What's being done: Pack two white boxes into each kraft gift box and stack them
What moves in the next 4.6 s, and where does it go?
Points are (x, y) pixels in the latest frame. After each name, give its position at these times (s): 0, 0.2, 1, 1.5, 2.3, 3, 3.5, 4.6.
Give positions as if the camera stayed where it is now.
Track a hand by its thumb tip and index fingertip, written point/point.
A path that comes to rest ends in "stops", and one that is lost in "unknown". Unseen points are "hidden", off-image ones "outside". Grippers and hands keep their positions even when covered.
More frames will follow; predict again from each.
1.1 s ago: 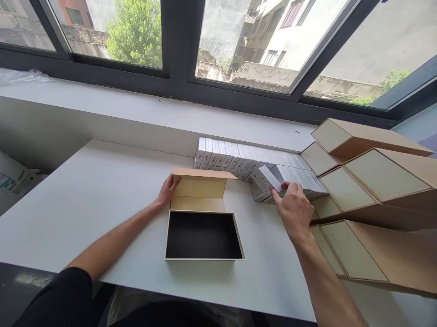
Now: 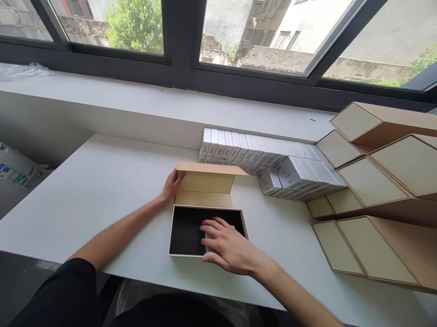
small white box: (213, 240) (225, 239) (219, 242) (219, 242) hidden hidden hidden hidden
small white box: (270, 181) (270, 181) (258, 184) (229, 232) (221, 231) (221, 237) stops
small white box: (287, 173) (287, 173) (287, 173) (287, 173) (287, 173) (287, 173) (285, 171) (260, 185)
right hand: (201, 258)/(203, 245) (203, 265)/(205, 251) (263, 190)/(267, 184) (251, 226)/(242, 217) (199, 247)/(211, 245) (280, 186)/(282, 182) (289, 180)/(299, 183) (246, 195)/(261, 173)

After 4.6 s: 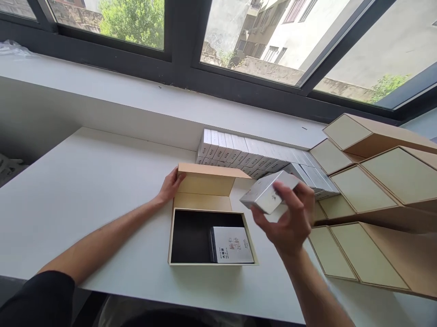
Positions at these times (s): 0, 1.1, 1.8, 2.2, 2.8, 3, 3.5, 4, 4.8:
kraft gift box: (209, 221) (224, 232) (223, 230) (218, 229) (215, 233) (214, 232) (214, 235) (230, 282) (222, 261)
small white box: (231, 245) (231, 245) (231, 245) (231, 245) (231, 245) (231, 245) (220, 259) (239, 296) hidden
small white box: (268, 193) (183, 248) (183, 248) (183, 248) hidden hidden hidden hidden hidden
small white box: (271, 188) (271, 188) (269, 187) (235, 212) (181, 247) (180, 246) (180, 246) (180, 246) hidden
left hand: (185, 174)/(186, 174) (186, 176)/(185, 177) (187, 176)/(186, 176) (185, 174)/(184, 175) (184, 174)/(182, 176) (185, 174)/(183, 175) (185, 173)/(183, 175) (181, 174)/(181, 175) (175, 279)/(198, 237)
right hand: (252, 203)/(272, 180) (262, 197)/(257, 192) (272, 194)/(273, 191) (257, 216)/(254, 208) (192, 234)/(185, 229) (210, 227)/(201, 225) (205, 249)/(205, 244) (215, 247)/(206, 241) (265, 244)/(256, 245)

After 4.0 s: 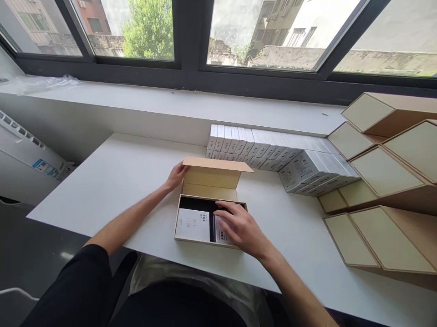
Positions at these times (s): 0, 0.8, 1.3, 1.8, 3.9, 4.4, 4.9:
kraft gift box: (212, 205) (212, 213) (120, 143) (115, 136) (113, 140) stops
kraft gift box: (396, 241) hidden hidden hidden (342, 216) (213, 206) (212, 215)
left hand: (192, 163)/(193, 166) (189, 247)/(207, 213) (122, 152)/(114, 140) (134, 139)/(121, 126) (258, 211)/(260, 189) (182, 202)/(176, 201) (182, 208)/(174, 210)
right hand: (221, 220)/(214, 216) (272, 224)/(265, 226) unknown

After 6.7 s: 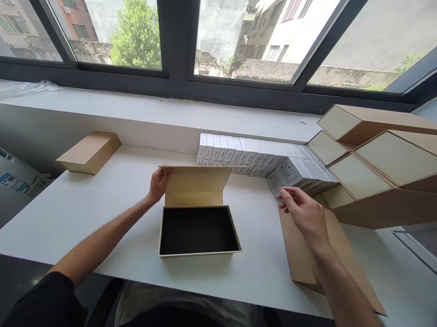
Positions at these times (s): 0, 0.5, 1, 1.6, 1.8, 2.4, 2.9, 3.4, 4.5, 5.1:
small white box: (290, 171) (287, 173) (255, 192) (210, 234) (208, 235) (213, 237) (213, 237) (213, 237) hidden hidden
small white box: (276, 183) (276, 183) (276, 183) (276, 183) (276, 183) (276, 183) (261, 188) (204, 228) (209, 236) (202, 233)
small white box: hidden hidden (283, 174) (283, 174) (283, 174) (283, 174) (283, 174) (283, 174) (283, 174) (293, 174)
right hand: (281, 190)/(278, 192) (293, 178)/(296, 173) (269, 206)/(266, 188) (220, 253)/(217, 248) (205, 249)/(196, 234) (238, 207)/(230, 195) (266, 188)/(268, 182) (229, 239)/(212, 231) (212, 231)/(207, 219) (289, 172)/(316, 178)

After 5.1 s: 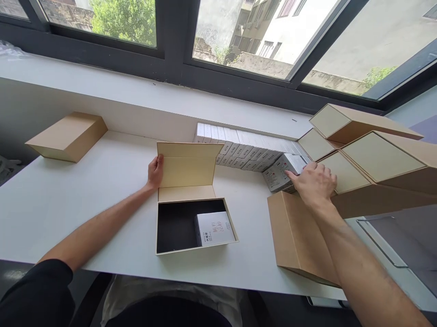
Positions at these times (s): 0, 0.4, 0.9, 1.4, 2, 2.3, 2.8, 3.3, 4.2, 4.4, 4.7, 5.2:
small white box: (290, 167) (287, 166) (165, 216) (173, 220) (169, 227) (164, 224) (165, 232) (169, 235) (169, 235) (169, 235) (169, 235) hidden
small white box: (274, 178) (274, 178) (274, 178) (274, 178) (274, 178) (274, 178) (274, 178) (274, 177) (244, 187) (237, 192) (241, 181) (169, 230)
right hand: (284, 165)/(309, 171) (285, 162)/(292, 157) (169, 225)/(164, 212) (165, 250)/(163, 230) (182, 236)/(160, 213) (160, 244)/(160, 209) (168, 228)/(164, 225) (277, 178)/(279, 173) (260, 183)/(254, 179) (246, 195)/(242, 176) (238, 193)/(235, 175) (169, 263)/(164, 231)

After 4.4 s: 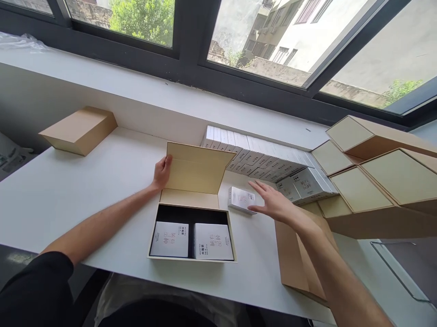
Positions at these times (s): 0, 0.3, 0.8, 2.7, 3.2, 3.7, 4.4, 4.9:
kraft gift box: (193, 209) (196, 206) (194, 201) (73, 96) (71, 106) (74, 115) stops
kraft gift box: (300, 254) (300, 254) (300, 254) (300, 254) (300, 254) (300, 254) (244, 246) (233, 248)
small white box: (242, 200) (248, 190) (170, 234) hidden hidden hidden hidden hidden
left hand: (171, 155)/(165, 167) (171, 154)/(167, 166) (170, 154)/(166, 164) (77, 106)/(57, 79) (111, 121)/(108, 112) (187, 199)/(186, 201) (192, 201)/(194, 197) (188, 230)/(191, 216)
right hand: (252, 205)/(249, 184) (244, 202)/(241, 182) (169, 269)/(165, 234) unknown

